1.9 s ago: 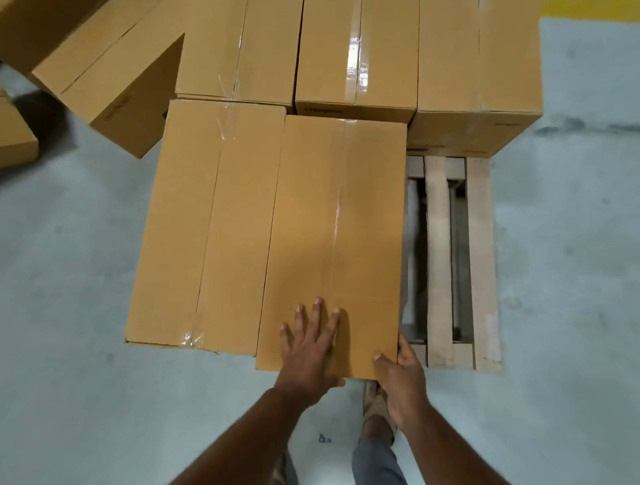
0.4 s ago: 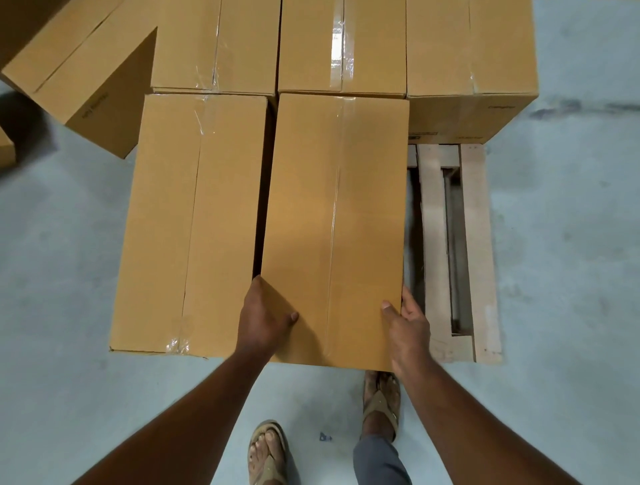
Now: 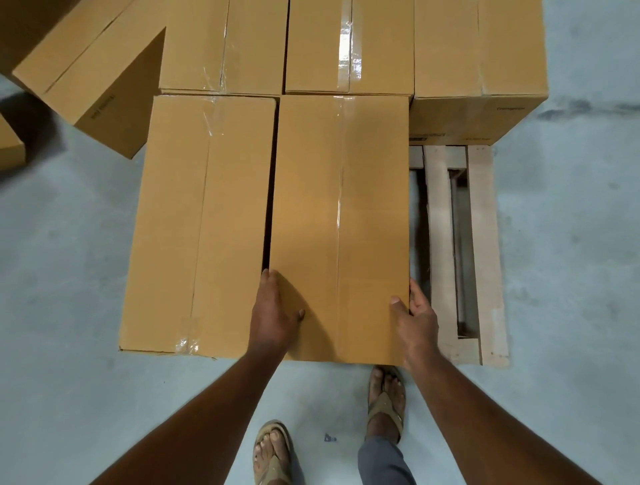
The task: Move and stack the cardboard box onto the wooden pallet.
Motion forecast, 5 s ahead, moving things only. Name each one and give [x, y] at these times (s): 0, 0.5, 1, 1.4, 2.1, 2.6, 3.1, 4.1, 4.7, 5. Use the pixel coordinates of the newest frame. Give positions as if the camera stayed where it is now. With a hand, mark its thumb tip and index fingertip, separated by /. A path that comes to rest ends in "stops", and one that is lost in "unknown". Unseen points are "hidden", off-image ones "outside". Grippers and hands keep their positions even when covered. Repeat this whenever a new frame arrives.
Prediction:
left hand: [300, 312]/[270, 270] [194, 299]/[126, 277] [169, 303]/[148, 278] [175, 311]/[147, 271] outside unknown
right hand: [394, 297]/[411, 280] [244, 324]/[267, 294] [234, 304]/[265, 282] [241, 331]/[265, 295] outside unknown

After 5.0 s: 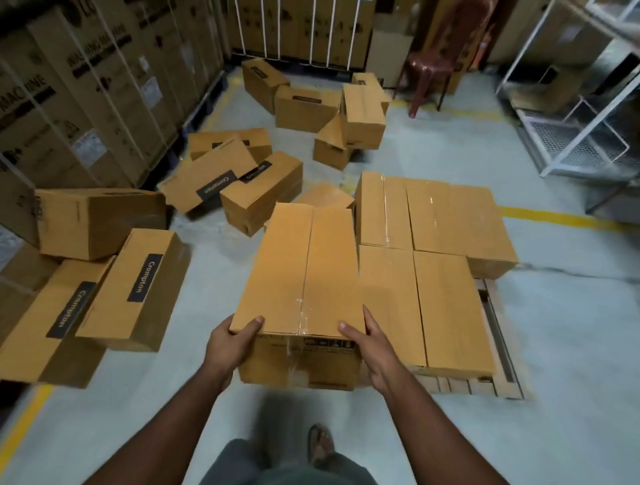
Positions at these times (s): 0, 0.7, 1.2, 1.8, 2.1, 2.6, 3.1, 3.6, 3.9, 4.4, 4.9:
taped brown cardboard box: [303, 290] [444, 428] [620, 429] [592, 336] [565, 316] [521, 316] [506, 311] [506, 309] [507, 310] [515, 307] [515, 307]
left hand: [260, 317]/[252, 318] outside outside/[612, 469] [610, 387]/[590, 377] [572, 363]/[561, 354] [526, 365]/[502, 354] [507, 373]/[491, 362] [500, 375]/[487, 349] [501, 374]/[487, 349] [549, 361]/[534, 341] [568, 391]/[552, 376]
right hand: [338, 322]/[362, 301] outside/[531, 481] outside outside [628, 367]/[622, 346] [574, 368]/[569, 350] [550, 368]/[552, 352] [546, 374]/[554, 353] [547, 377]/[553, 353] [592, 367]/[579, 346] [607, 373]/[589, 358]

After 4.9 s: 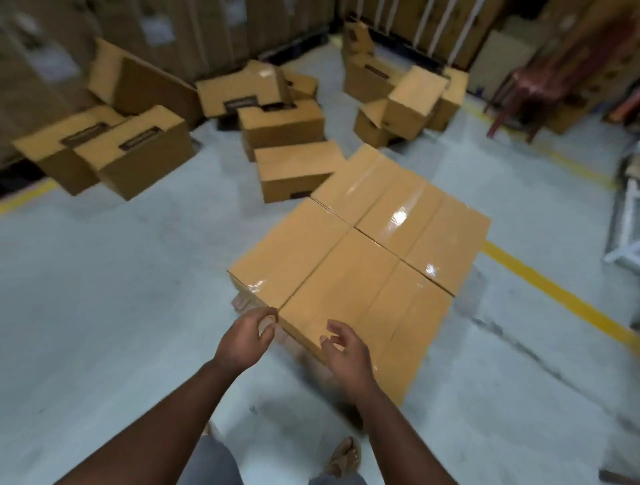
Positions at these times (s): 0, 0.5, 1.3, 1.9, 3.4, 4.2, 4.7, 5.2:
taped brown cardboard box: [140, 82] [140, 82] [140, 82] [140, 82] [135, 81] [125, 110] [210, 170] [287, 174]
left hand: [272, 326]/[276, 312] outside/[1, 258] outside outside [82, 41]/[94, 55] [2, 50]/[14, 68] [68, 113]/[93, 131] [175, 119]/[191, 137]
right hand: [322, 339]/[326, 323] [50, 239]/[68, 226] outside outside/[10, 33] [121, 22]/[133, 36] [31, 45]/[69, 74] [111, 155]/[140, 168] [228, 158]/[253, 173]

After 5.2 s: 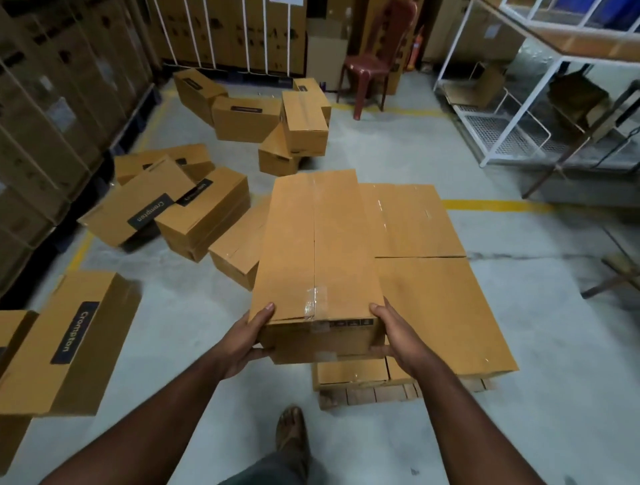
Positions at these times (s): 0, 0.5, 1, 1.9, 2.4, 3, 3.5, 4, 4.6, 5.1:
taped brown cardboard box: [318, 262] [356, 195] [347, 165] [339, 201] stops
left hand: [274, 306]/[272, 308] [334, 224]/[322, 228] [336, 186]/[320, 189] [326, 224]/[316, 221] [310, 236]/[309, 241] [321, 242]/[322, 244] [316, 248]/[319, 249] [332, 241]/[333, 244] [265, 301]/[272, 300] outside
right hand: [370, 305]/[377, 296] [414, 229]/[418, 226] [394, 198]/[396, 194] [369, 235]/[372, 231] [365, 260]/[367, 254] [364, 255]/[364, 251] [356, 259]/[364, 253] [364, 242]/[363, 238] [309, 288]/[306, 284] outside

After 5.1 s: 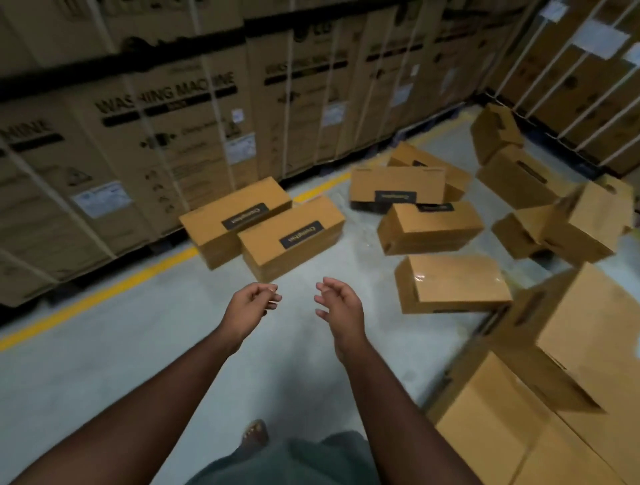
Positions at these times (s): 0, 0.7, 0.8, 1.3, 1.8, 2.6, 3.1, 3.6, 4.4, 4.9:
Crompton cardboard box: [292, 238] [292, 238] [292, 238] [309, 242] [319, 264] [317, 258] [333, 303] [473, 462] outside outside
left hand: [271, 290]/[278, 292] [247, 224]/[250, 224] [250, 223]/[252, 223] [256, 232]/[253, 234] [275, 259]/[267, 254] [287, 233]/[281, 234] [274, 277]/[280, 271] outside/[415, 461] outside outside
right hand: [323, 288]/[322, 282] [280, 225]/[279, 226] [272, 224]/[275, 226] [261, 246]/[271, 248] [287, 270]/[300, 283] [326, 270]/[337, 281] [335, 344]/[357, 354] outside outside outside

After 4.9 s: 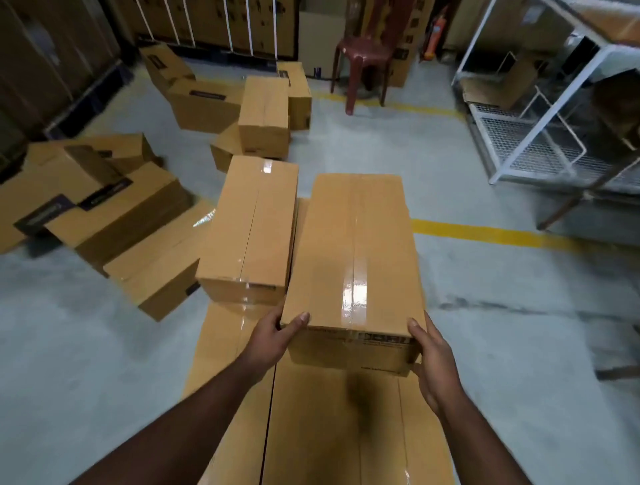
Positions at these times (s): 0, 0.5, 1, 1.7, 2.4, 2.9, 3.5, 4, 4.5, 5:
Crompton cardboard box: [355, 268] [332, 231] [331, 239] [331, 236] [325, 237] [325, 237] [325, 237] hidden hidden hidden
taped brown cardboard box: [160, 260] [160, 260] [160, 260] [160, 260] [160, 260] [160, 260] [160, 260] [160, 260] [171, 247] [89, 240]
left hand: [307, 317]/[305, 304] [302, 276]/[285, 257] [305, 289]/[285, 262] [298, 297]/[286, 270] [189, 419]/[193, 392] outside outside [29, 268]/[36, 264] [120, 276]/[117, 267] [40, 263]/[46, 256]
right hand: [409, 323]/[418, 309] [369, 280]/[376, 268] [367, 286]/[373, 274] [351, 304]/[383, 284] [244, 402]/[243, 376] outside outside [80, 261]/[89, 259] [137, 294]/[161, 296] [88, 275]/[118, 273]

